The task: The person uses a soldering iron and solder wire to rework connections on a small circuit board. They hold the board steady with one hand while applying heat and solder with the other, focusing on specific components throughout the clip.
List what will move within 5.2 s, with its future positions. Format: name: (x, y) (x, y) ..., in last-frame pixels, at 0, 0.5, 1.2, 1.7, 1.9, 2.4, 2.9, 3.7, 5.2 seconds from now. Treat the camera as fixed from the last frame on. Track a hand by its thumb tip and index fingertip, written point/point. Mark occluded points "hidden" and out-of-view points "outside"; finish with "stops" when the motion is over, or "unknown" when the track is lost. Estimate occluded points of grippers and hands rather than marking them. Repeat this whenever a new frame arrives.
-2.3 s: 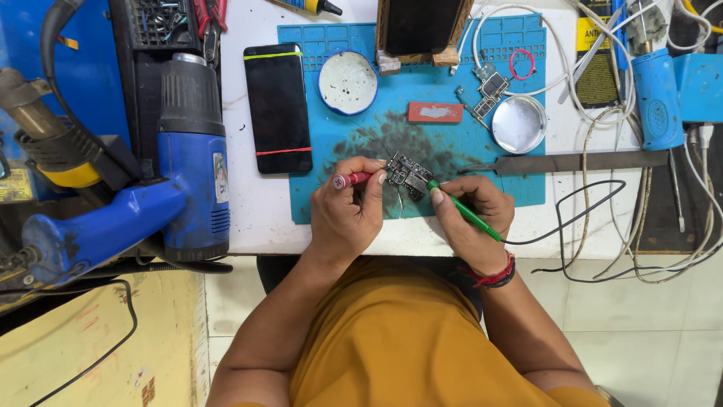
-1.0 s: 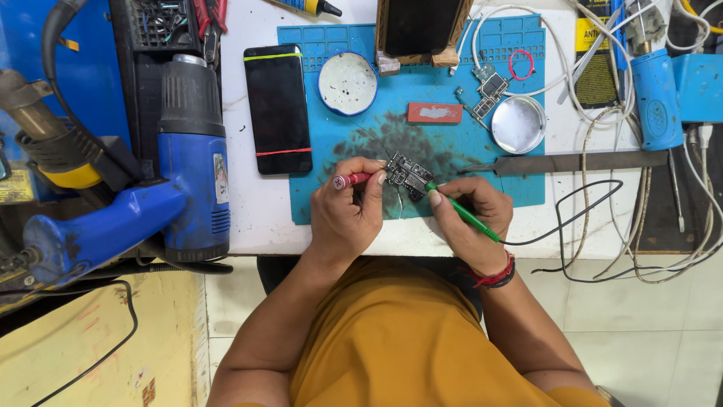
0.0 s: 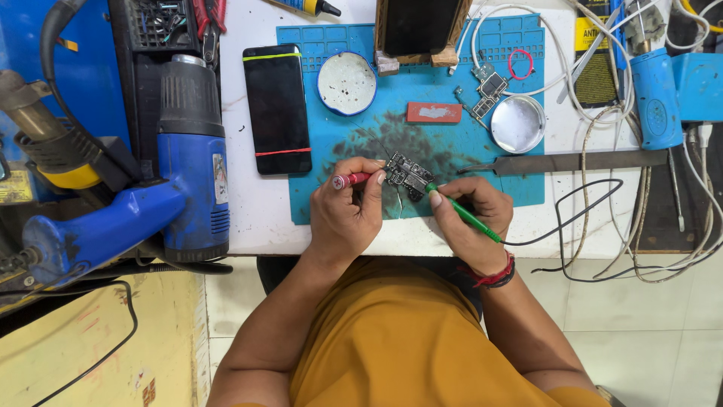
green-handled soldering iron: (461, 213) (461, 210) (460, 210) (460, 210) (461, 209) (461, 210) (460, 208) (462, 204) (447, 206)
red precision screwdriver: (355, 179) (355, 178) (355, 177) (354, 178) (355, 178) (355, 177) (353, 178) (353, 179) (308, 133)
small black circuit board: (409, 175) (409, 175) (409, 175) (409, 176) (409, 174) (409, 174) (406, 174) (407, 177) (389, 177)
left hand: (382, 172)/(372, 167) (381, 172)/(373, 167) (382, 171)/(374, 166) (381, 172)/(373, 167) (381, 172)/(373, 167) (381, 171)/(372, 167) (379, 170)/(371, 167) (378, 172)/(371, 170) (339, 128)/(337, 124)
right hand: (436, 195)/(443, 191) (437, 193)/(443, 189) (435, 194)/(442, 189) (436, 193)/(443, 189) (436, 192)/(443, 189) (436, 192)/(442, 189) (437, 191)/(443, 186) (441, 191)/(446, 182) (428, 198)/(431, 173)

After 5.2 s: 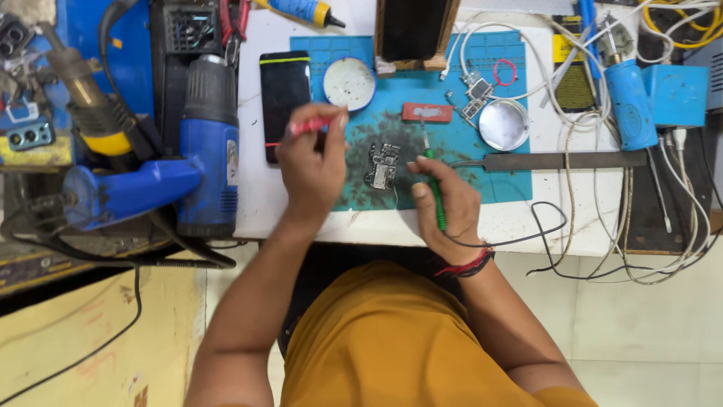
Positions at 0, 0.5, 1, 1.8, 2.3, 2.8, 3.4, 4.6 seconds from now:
green-handled soldering iron: (435, 190) (440, 186) (446, 187) (457, 196) (456, 198) (454, 193) stops
red precision screwdriver: (314, 123) (317, 102) (327, 161) (355, 161) stops
left hand: (341, 120)/(340, 117) (342, 96)/(336, 94) (356, 156)/(350, 150) (382, 156)/(374, 152) stops
right hand: (418, 183)/(421, 160) (423, 184)/(427, 162) (436, 192)/(445, 161) (447, 186)/(451, 183) (443, 189)/(448, 187) (444, 185)/(448, 181) (438, 185)/(442, 182) (435, 185)/(439, 180)

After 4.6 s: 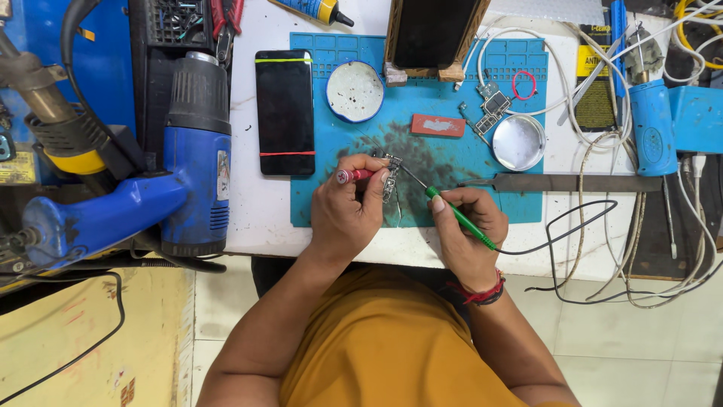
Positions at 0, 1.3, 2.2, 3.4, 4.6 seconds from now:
green-handled soldering iron: (454, 211) (467, 209) (460, 233) (460, 225) (461, 226)
red precision screwdriver: (358, 174) (389, 190) (344, 183) (361, 181) (361, 180)
left hand: (385, 171)/(375, 166) (388, 201)/(378, 189) (366, 184)/(364, 174) (385, 177)/(374, 170) (385, 177)/(374, 170)
right hand: (439, 202)/(443, 196) (458, 200)/(465, 191) (444, 218)/(453, 214) stops

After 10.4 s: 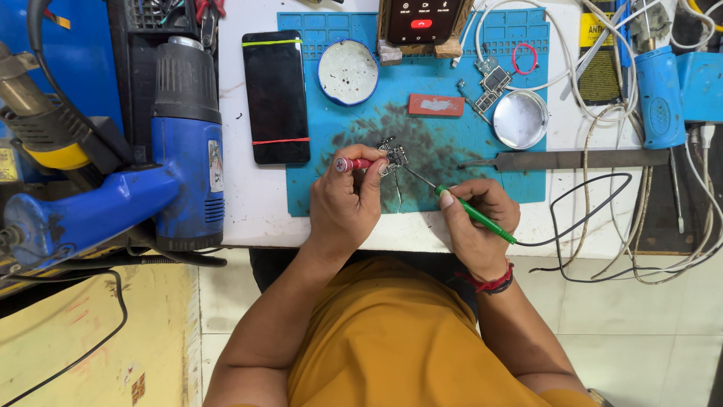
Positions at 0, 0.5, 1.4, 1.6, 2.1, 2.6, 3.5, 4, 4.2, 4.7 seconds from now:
green-handled soldering iron: (465, 208) (468, 208) (402, 174) (409, 170) (471, 204) (460, 201) stops
red precision screwdriver: (357, 164) (357, 164) (304, 164) (307, 159) (338, 161) (345, 160) stops
small black circuit board: (391, 157) (390, 157) (368, 162) (368, 144) (378, 148) stops
left hand: (382, 161)/(374, 156) (382, 161)/(374, 156) (318, 160)/(311, 150) (322, 156)/(317, 147) (366, 155)/(356, 154) (373, 156)/(360, 153) stops
right hand: (448, 195)/(454, 193) (452, 196)/(458, 192) (397, 181)/(382, 145) (383, 169)/(391, 137) (450, 192)/(457, 185) (438, 189)/(444, 186) stops

